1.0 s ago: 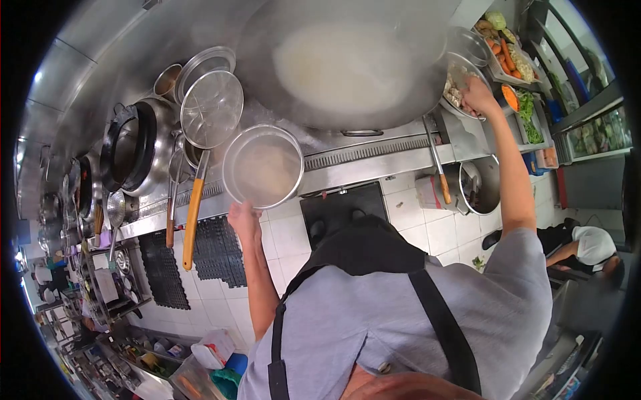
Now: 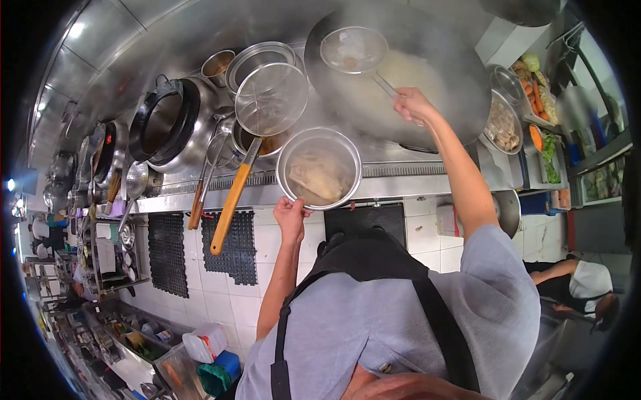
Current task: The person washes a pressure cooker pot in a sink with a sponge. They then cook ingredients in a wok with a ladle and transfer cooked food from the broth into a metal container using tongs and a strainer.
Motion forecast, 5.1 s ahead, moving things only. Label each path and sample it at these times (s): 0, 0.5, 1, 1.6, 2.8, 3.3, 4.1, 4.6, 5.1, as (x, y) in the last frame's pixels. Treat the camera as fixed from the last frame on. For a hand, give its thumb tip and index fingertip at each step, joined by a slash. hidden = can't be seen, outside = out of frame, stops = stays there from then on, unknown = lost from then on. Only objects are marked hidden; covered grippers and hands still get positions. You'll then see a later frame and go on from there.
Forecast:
steel bowl with cooked food: (319, 168) (319, 170) (316, 171) (309, 164) (299, 171) (304, 172) (309, 172) (309, 174) (324, 173)
fine mesh skimmer with metal handle: (356, 52) (349, 60) (238, 43) (295, 59) (196, 65) (226, 47) (208, 36) (208, 68) (240, 94)
left hand: (302, 197)/(296, 202) (299, 197)/(294, 202) (298, 193)/(292, 198) (293, 181)/(284, 184) (289, 187)/(280, 193) (290, 187)/(281, 191) (292, 186)/(283, 190) (292, 187)/(283, 191) (282, 194)/(286, 198)
right hand: (395, 100)/(396, 102) (409, 116)/(401, 111) (310, 65)/(307, 66) (349, 146)/(357, 127) (226, 67)/(224, 62) (262, 68)/(262, 72) (252, 55)/(250, 46) (248, 69)/(247, 64) (258, 182)/(257, 178)

